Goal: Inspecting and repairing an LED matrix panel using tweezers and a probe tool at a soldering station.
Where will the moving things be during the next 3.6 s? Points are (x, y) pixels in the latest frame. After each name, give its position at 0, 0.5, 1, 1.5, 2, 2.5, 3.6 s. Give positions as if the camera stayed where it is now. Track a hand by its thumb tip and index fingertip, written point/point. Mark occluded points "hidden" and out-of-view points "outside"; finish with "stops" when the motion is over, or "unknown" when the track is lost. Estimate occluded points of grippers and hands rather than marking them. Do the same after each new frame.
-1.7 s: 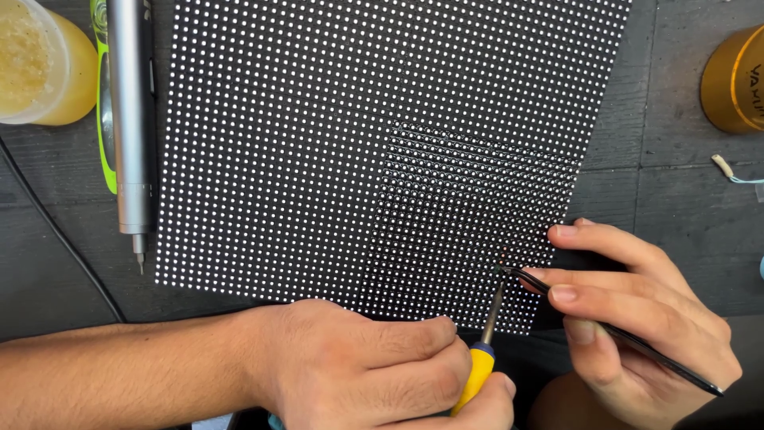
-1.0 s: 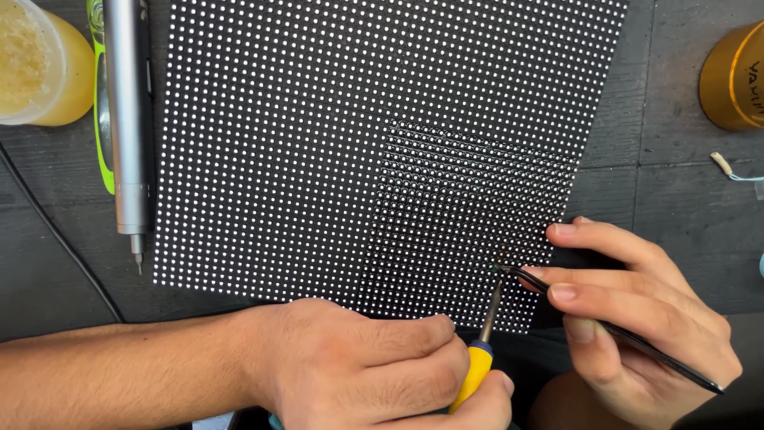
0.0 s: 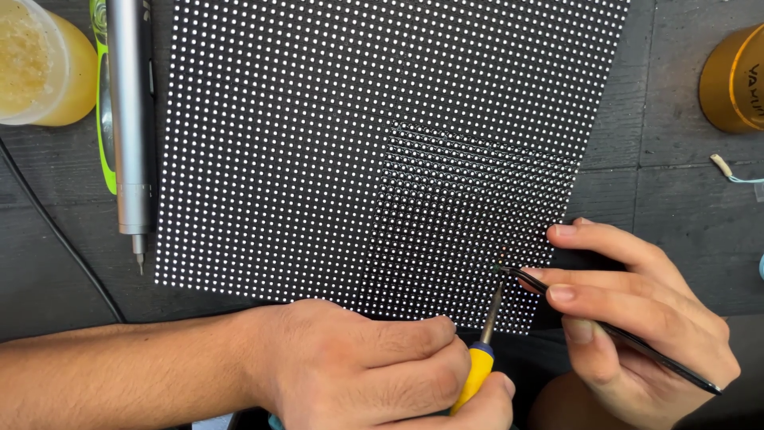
soldering iron with yellow and blue handle: (475, 370) (475, 373) (492, 398) outside outside hidden outside
black curved tweezers: (610, 328) (622, 329) (704, 324) outside hidden hidden hidden
left hand: (477, 379)/(490, 376) (477, 382)/(491, 380) (492, 397)/(515, 403) outside outside unknown
right hand: (571, 308)/(557, 295) (583, 307)/(571, 296) (665, 300)/(655, 277) outside/(734, 285) unknown

